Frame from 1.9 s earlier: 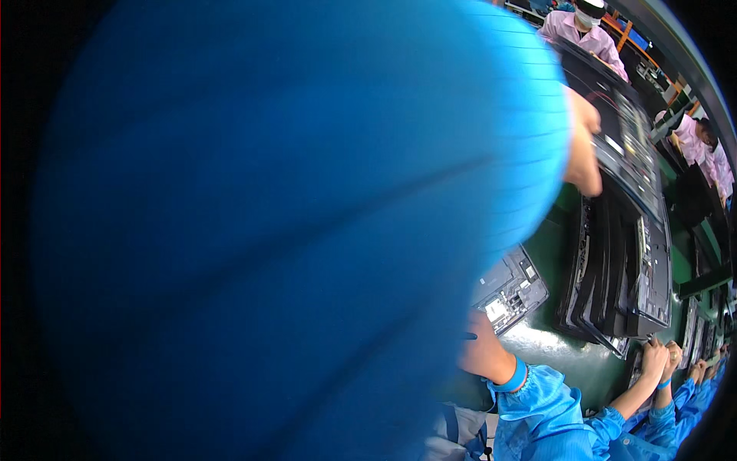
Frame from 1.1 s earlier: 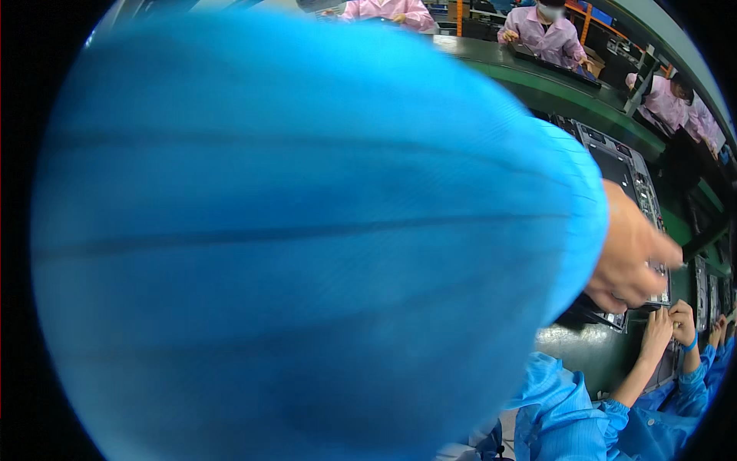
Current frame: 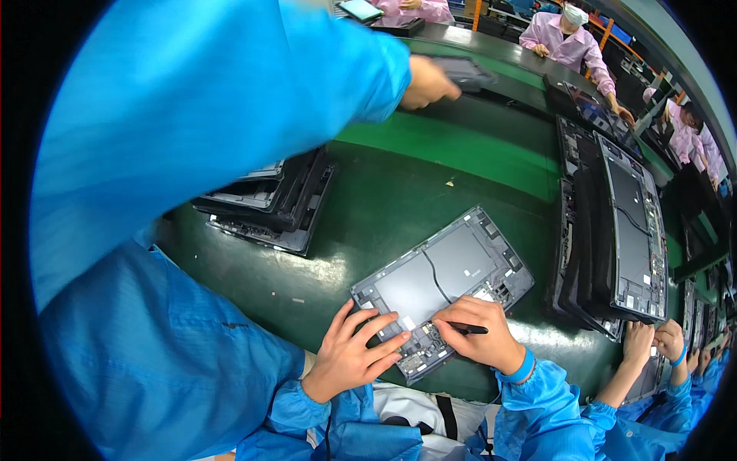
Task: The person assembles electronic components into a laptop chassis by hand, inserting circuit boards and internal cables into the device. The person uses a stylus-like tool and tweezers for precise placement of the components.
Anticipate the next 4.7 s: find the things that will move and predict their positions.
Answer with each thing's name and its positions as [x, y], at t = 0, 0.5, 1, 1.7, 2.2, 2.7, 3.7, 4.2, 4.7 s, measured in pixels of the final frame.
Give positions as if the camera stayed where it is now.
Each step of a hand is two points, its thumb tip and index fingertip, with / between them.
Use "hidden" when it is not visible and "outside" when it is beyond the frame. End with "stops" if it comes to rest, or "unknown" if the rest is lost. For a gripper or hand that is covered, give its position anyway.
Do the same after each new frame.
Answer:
gray open laptop chassis: [442, 293] [442, 293] [442, 293] [442, 293] [437, 290] [342, 103] [331, 92] stops
gray open laptop chassis: hidden hidden hidden hidden hidden hidden [424, 120] [436, 227] [475, 270]
black tweezers: [464, 328] [464, 324] [462, 317] [459, 315] [476, 315] hidden hidden hidden hidden
left hand: [397, 356]/[406, 337] [396, 356]/[404, 339] [392, 349]/[398, 336] [385, 344]/[395, 335] [424, 278]/[413, 282] [334, 105]/[343, 116] [417, 116]/[405, 92] [416, 263]/[397, 233] [350, 271]/[332, 245]
right hand: [439, 324]/[437, 320] [442, 320]/[442, 318] [439, 315]/[440, 313] [438, 315]/[437, 315] [447, 305]/[446, 304] [416, 267]/[424, 269] [410, 276]/[415, 271] [454, 244]/[454, 232] [486, 241]/[484, 235]

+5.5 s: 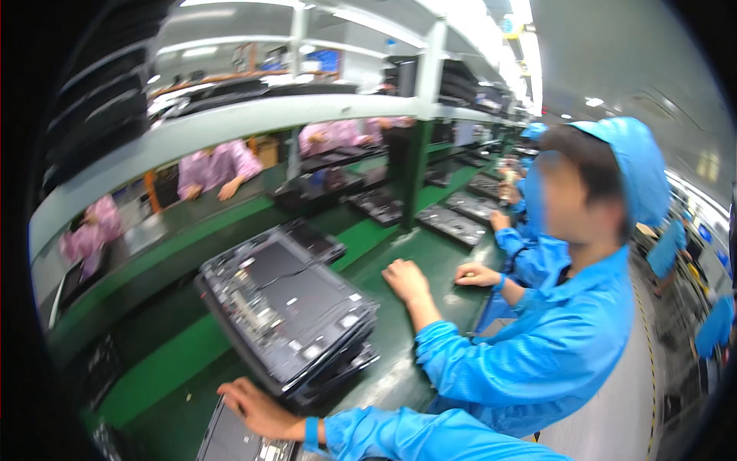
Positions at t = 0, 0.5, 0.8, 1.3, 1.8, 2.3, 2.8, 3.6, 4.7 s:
gray open laptop chassis: [248, 438] [236, 460] stops
black tweezers: hidden [276, 453] outside outside outside outside outside outside outside
right hand: [226, 402]/[219, 389] outside outside outside stops

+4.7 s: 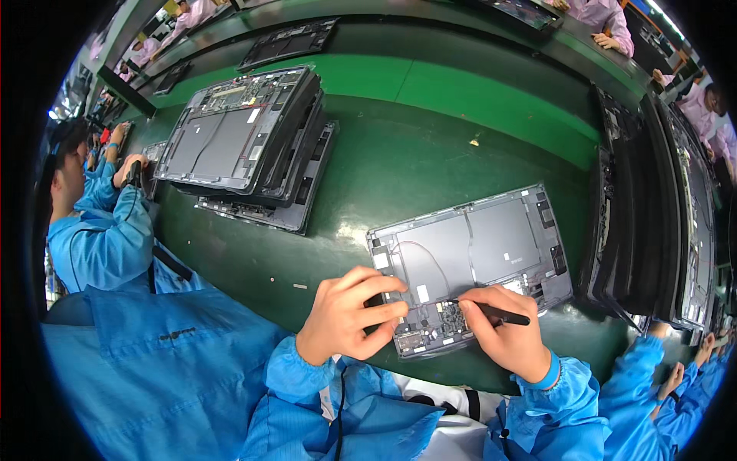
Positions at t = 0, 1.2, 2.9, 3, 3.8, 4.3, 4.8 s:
black tweezers: [499, 313] [433, 269] [439, 258] [440, 262] [461, 329] [470, 318] [480, 313]
left hand: [391, 321]/[403, 311] [371, 298]/[382, 277] [387, 292]/[395, 275] [395, 287]/[393, 254] [401, 305]/[408, 275] [405, 316]/[411, 290] [405, 325]/[413, 295]
right hand: [465, 308]/[465, 300] [432, 266]/[416, 244] [415, 261]/[415, 253] [416, 262]/[414, 253] [426, 310]/[418, 294] [431, 314]/[430, 302] [433, 311]/[430, 301]

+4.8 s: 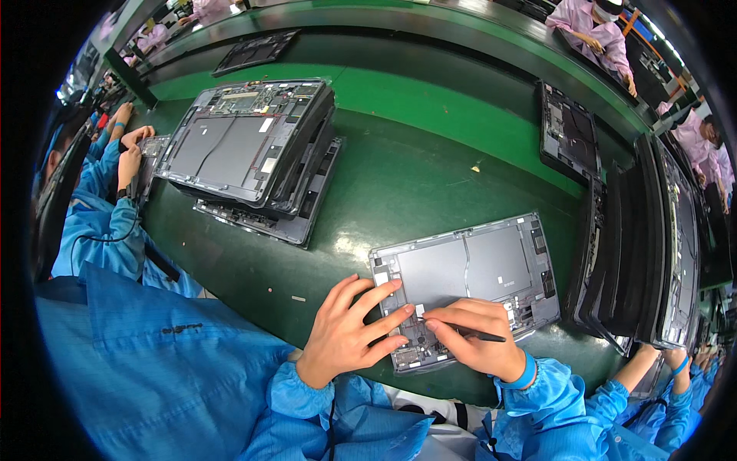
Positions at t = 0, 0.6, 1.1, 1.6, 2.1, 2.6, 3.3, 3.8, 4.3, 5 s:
gray open laptop chassis: [464, 290] [464, 290] [464, 290] [464, 290] [464, 290] [464, 290] [458, 132] [362, 65] stops
gray open laptop chassis: [569, 130] [569, 130] [569, 130] [569, 130] [569, 130] [569, 130] [569, 130] [569, 130] [584, 114] [487, 305]
black tweezers: [473, 333] [461, 351] [478, 341] [485, 335] [485, 330] [481, 328] [477, 324] [445, 301] [499, 296] [569, 286]
left hand: [400, 341]/[410, 313] [399, 339]/[409, 309] [399, 348]/[409, 323] [401, 350]/[409, 322] [401, 348]/[407, 325] [399, 334]/[404, 325] [421, 109]/[414, 130] [406, 57]/[360, 48] [504, 110]/[492, 106] [495, 381]/[491, 345]
right hand: [429, 329]/[427, 320] [426, 335]/[423, 325] [442, 326]/[439, 321] [452, 323]/[451, 316] [455, 321]/[456, 316] [452, 319]/[453, 318] [460, 300]/[464, 296] [437, 295]/[446, 294] [451, 286]/[454, 288] [565, 269]/[548, 264]

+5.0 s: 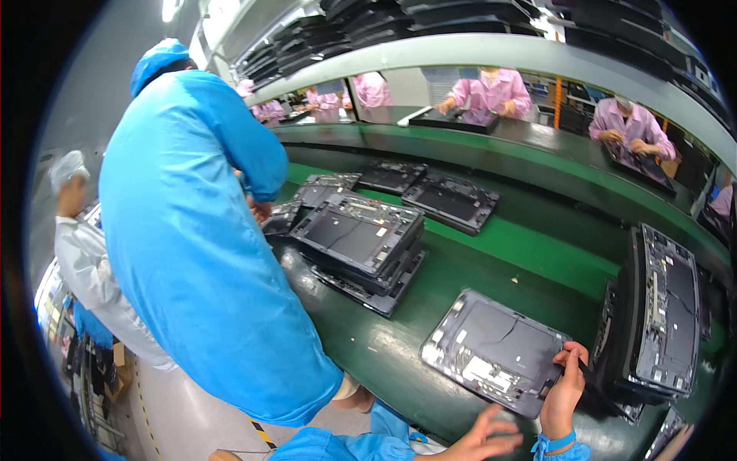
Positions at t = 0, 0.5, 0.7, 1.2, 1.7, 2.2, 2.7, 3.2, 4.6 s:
black tweezers: [580, 364] [579, 361] [555, 366] [491, 404] [502, 392] [502, 392] [502, 392] [503, 394] [491, 348]
left hand: [507, 441]/[512, 416] [453, 386]/[448, 353] [451, 385]/[450, 361] [467, 377]/[467, 370] [466, 368]/[469, 360] [455, 389]/[466, 380] [436, 384]/[442, 374] [435, 397]/[441, 384] [439, 352]/[451, 344]
right hand: [577, 350]/[564, 348] [570, 337]/[560, 326] [533, 350]/[528, 339] [480, 388]/[483, 379] [487, 383]/[490, 378] [485, 383]/[488, 376] [487, 383]/[490, 377] [487, 385]/[490, 379] [482, 337]/[482, 328]

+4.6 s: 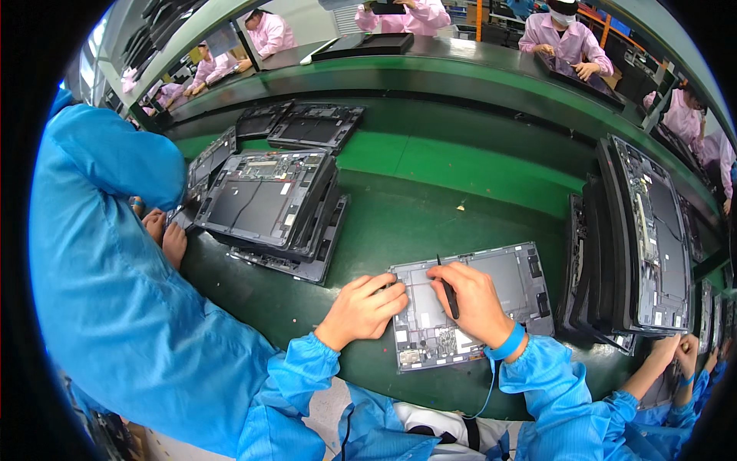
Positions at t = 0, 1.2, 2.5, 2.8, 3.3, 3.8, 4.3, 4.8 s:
black tweezers: [449, 295] [438, 267] [461, 315] [462, 319] [470, 314] [463, 346] stops
left hand: [390, 310]/[401, 299] [400, 292]/[403, 291] [405, 328]/[419, 311] [403, 333]/[418, 320] [399, 332]/[414, 321] [400, 332]/[418, 319] [403, 332]/[419, 317] [407, 360]/[420, 333]
right hand: [436, 285]/[432, 275] [423, 280]/[425, 272] [437, 317]/[436, 313] [436, 323]/[433, 317] [439, 322]/[437, 316] [435, 336]/[431, 327] [436, 338]/[432, 329] [439, 339]/[435, 332]

